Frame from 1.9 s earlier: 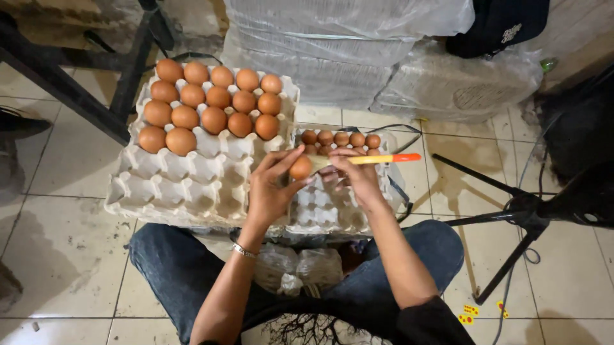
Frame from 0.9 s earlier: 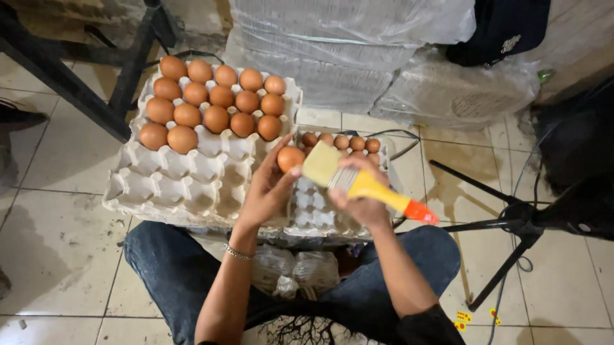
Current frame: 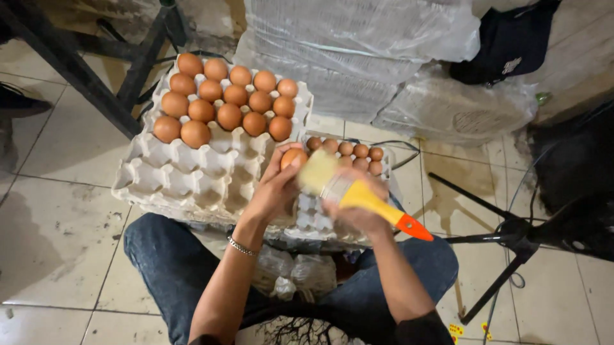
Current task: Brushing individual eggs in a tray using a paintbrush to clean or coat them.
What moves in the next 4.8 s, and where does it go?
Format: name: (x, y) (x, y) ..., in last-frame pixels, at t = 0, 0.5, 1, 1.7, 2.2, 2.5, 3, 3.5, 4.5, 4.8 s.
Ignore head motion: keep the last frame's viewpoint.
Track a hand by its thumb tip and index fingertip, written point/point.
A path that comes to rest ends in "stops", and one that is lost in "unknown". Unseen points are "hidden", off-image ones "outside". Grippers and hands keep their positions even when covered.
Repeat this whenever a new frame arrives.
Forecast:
yellow paintbrush with orange tip: (361, 195) (364, 188) (375, 177) (375, 170) (376, 172) (355, 184) (353, 183) (370, 175) (327, 181) (327, 182)
brown egg: (293, 160) (295, 158) (300, 161) (315, 171) (312, 167) (250, 152) (228, 138) stops
left hand: (294, 162)/(296, 146) (301, 161)/(302, 144) (300, 164)/(299, 146) (326, 187)/(317, 154) (320, 180)/(313, 150) (266, 160)/(243, 132) (244, 149)/(228, 123) (242, 141)/(230, 127) (245, 143)/(222, 115) (245, 141)/(222, 116)
right hand: (321, 203)/(335, 175) (327, 186)/(340, 166) (340, 179)/(342, 161) (359, 168)/(350, 160) (351, 168)/(343, 161) (325, 193)/(325, 179) (326, 192)/(325, 180) (358, 148)/(356, 157) (330, 183)/(332, 170) (325, 186)/(330, 170)

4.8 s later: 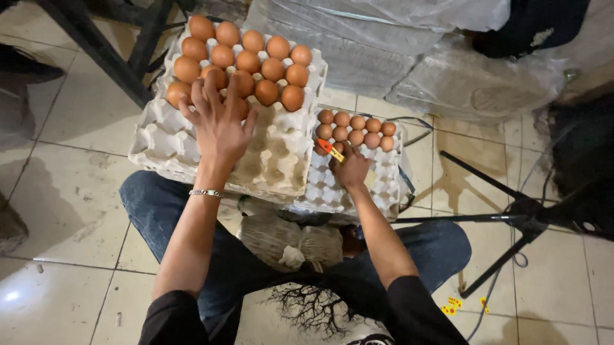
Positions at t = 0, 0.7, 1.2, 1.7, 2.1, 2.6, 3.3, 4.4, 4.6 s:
yellow paintbrush with orange tip: (337, 154) (336, 154) (336, 154) (360, 147) (376, 155) (390, 159) (376, 166) (372, 178) (373, 169)
brown egg: (339, 148) (339, 147) (338, 147) (340, 147) (344, 146) (311, 133) stops
left hand: (257, 108)/(234, 80) (258, 116)/(242, 82) (257, 113)/(237, 77) (267, 121)/(253, 86) (346, 170)/(350, 126) (302, 121)/(314, 109) (302, 124)/(318, 113) (308, 126)/(319, 116) (307, 129)/(317, 118)
right hand: (335, 158)/(341, 142) (335, 157)/(341, 141) (337, 157)/(342, 140) (354, 148)/(360, 139) (349, 150)/(350, 129) (398, 161)/(380, 138) (337, 166)/(359, 138) (329, 195)/(340, 161) (331, 174)/(350, 144)

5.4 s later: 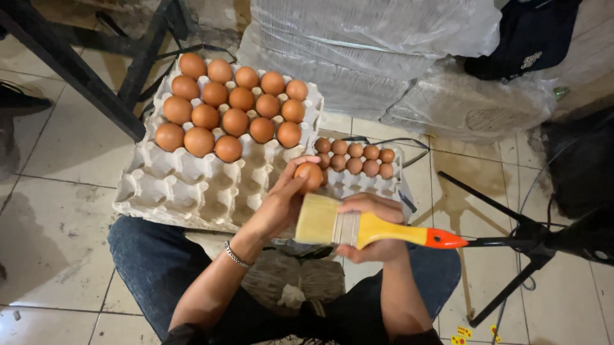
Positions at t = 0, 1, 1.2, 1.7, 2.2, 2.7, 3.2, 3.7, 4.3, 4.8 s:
yellow paintbrush with orange tip: (376, 228) (379, 222) (377, 225) (375, 222) (380, 228) (390, 218) (394, 208) (390, 205) (383, 220) (382, 224)
left hand: (305, 170)/(318, 154) (304, 171)/(316, 157) (305, 172)/(316, 158) (299, 165)/(314, 154) (306, 176)/(316, 153) (311, 180)/(307, 161) (315, 181)/(319, 163) (309, 178)/(314, 166) (303, 170)/(319, 162) (303, 171)/(321, 161)
right hand: (329, 248)/(340, 209) (332, 236)/(343, 201) (333, 244)/(343, 202) (333, 241)/(343, 201) (337, 254)/(343, 211) (354, 241)/(355, 204) (352, 210)/(364, 186) (351, 210)/(364, 184) (342, 222)/(356, 190) (334, 245)/(344, 205)

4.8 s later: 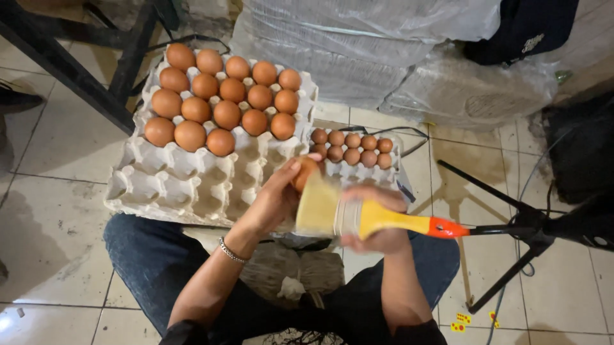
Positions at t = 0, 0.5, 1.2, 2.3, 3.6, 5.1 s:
yellow paintbrush with orange tip: (378, 216) (377, 220) (375, 210) (384, 198) (379, 208) (388, 212)
left hand: (297, 163)/(316, 153) (302, 169)/(315, 156) (299, 170)/(308, 154) (298, 167)/(297, 151) (293, 163)/(312, 152) (298, 167)/(305, 155)
right hand: (330, 237)/(339, 196) (329, 239)/(340, 200) (334, 218)/(355, 184) (340, 202)/(356, 176) (334, 223)/(349, 187) (350, 240)/(348, 198)

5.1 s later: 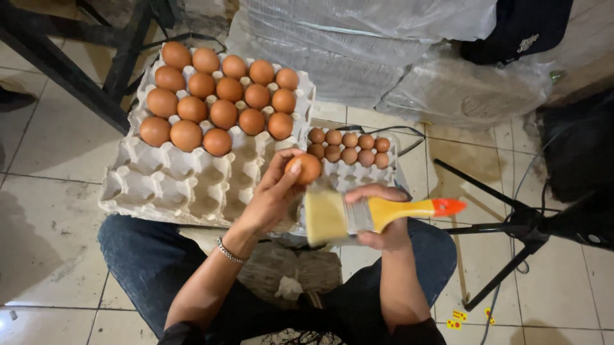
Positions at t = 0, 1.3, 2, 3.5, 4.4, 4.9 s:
yellow paintbrush with orange tip: (385, 212) (378, 202) (374, 204) (391, 193) (373, 208) (373, 208)
right hand: (348, 240)/(345, 198) (336, 205)/(352, 176) (333, 213)/(349, 181) (355, 199)/(366, 173) (332, 213)/(352, 183) (336, 215)/(357, 183)

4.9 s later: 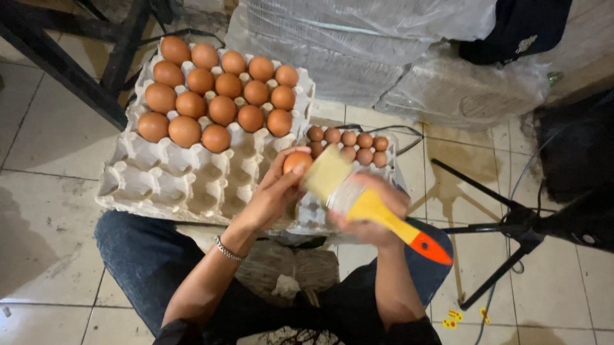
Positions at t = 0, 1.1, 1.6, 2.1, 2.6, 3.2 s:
yellow paintbrush with orange tip: (372, 206) (381, 197) (381, 196) (375, 197) (371, 207) (361, 206)
brown egg: (297, 166) (302, 168) (298, 165) (298, 170) (290, 166) (234, 141)
left hand: (299, 169)/(306, 150) (300, 169)/(301, 149) (298, 166)/(301, 142) (287, 155)/(308, 150) (278, 154)/(293, 145) (249, 151)/(229, 123)
right hand: (335, 212)/(356, 181) (342, 202)/(362, 174) (346, 202)/(363, 173) (337, 202)/(355, 174) (332, 226)/(346, 188) (328, 226)/(331, 196)

